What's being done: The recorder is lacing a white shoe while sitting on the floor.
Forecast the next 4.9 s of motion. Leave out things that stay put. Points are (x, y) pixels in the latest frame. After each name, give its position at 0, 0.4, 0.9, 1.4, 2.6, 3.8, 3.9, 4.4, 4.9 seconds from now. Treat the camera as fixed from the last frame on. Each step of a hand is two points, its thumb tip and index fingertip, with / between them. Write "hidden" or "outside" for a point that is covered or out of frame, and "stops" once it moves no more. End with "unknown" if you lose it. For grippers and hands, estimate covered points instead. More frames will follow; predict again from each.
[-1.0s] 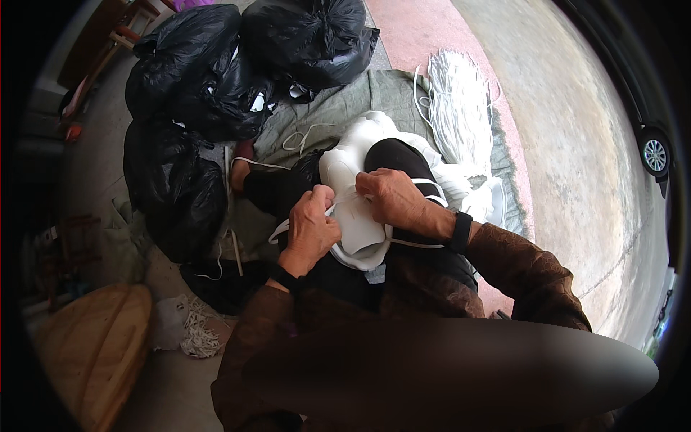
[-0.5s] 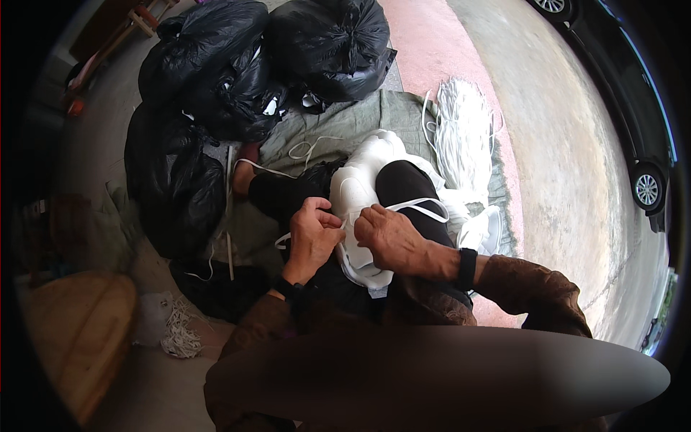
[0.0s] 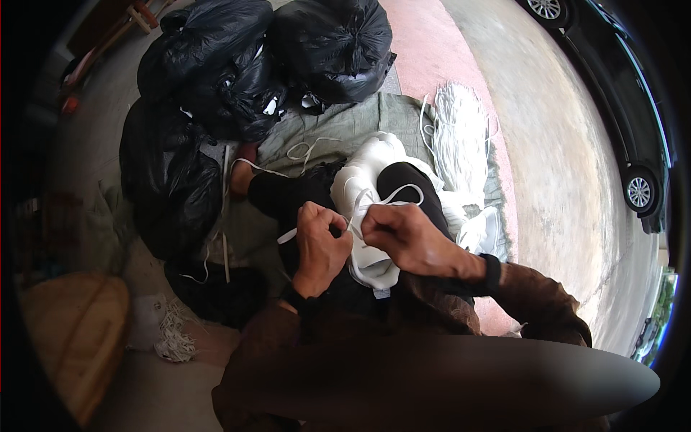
flat white shoelace: (356, 217) (375, 202) (386, 222) (353, 224) (356, 224) (362, 224) (363, 222) (366, 217) (364, 214)
left hand: (346, 234)/(339, 220) (376, 251)/(361, 229) (369, 236)/(366, 236) (303, 220)/(304, 250) (130, 246)/(134, 249) (354, 231)/(342, 222) (356, 229)/(346, 219) (349, 249)/(364, 220) (391, 285)/(390, 278)
right hand: (372, 242)/(376, 242) (387, 227)/(391, 228) (553, 178)/(551, 189) (390, 222)/(382, 213) (394, 222)/(387, 220) (386, 225)/(384, 214) (385, 230)/(385, 216) (386, 232)/(382, 220) (394, 231)/(391, 225)

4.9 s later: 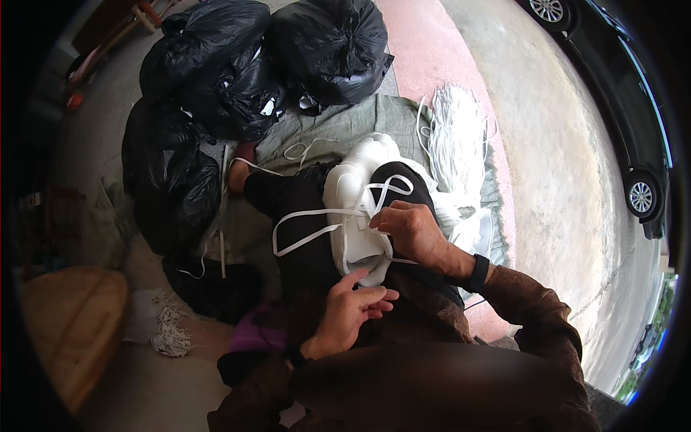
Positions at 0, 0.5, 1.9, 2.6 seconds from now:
flat white shoelace: (351, 213) (344, 212) (333, 227) (346, 221)
left hand: (376, 284)/(377, 277) (346, 251)/(354, 257) (299, 293)/(282, 263) (342, 250)/(330, 215)
right hand: (381, 230)/(377, 224) (377, 223)/(371, 216) (348, 232)/(348, 217) (421, 210)/(427, 193)

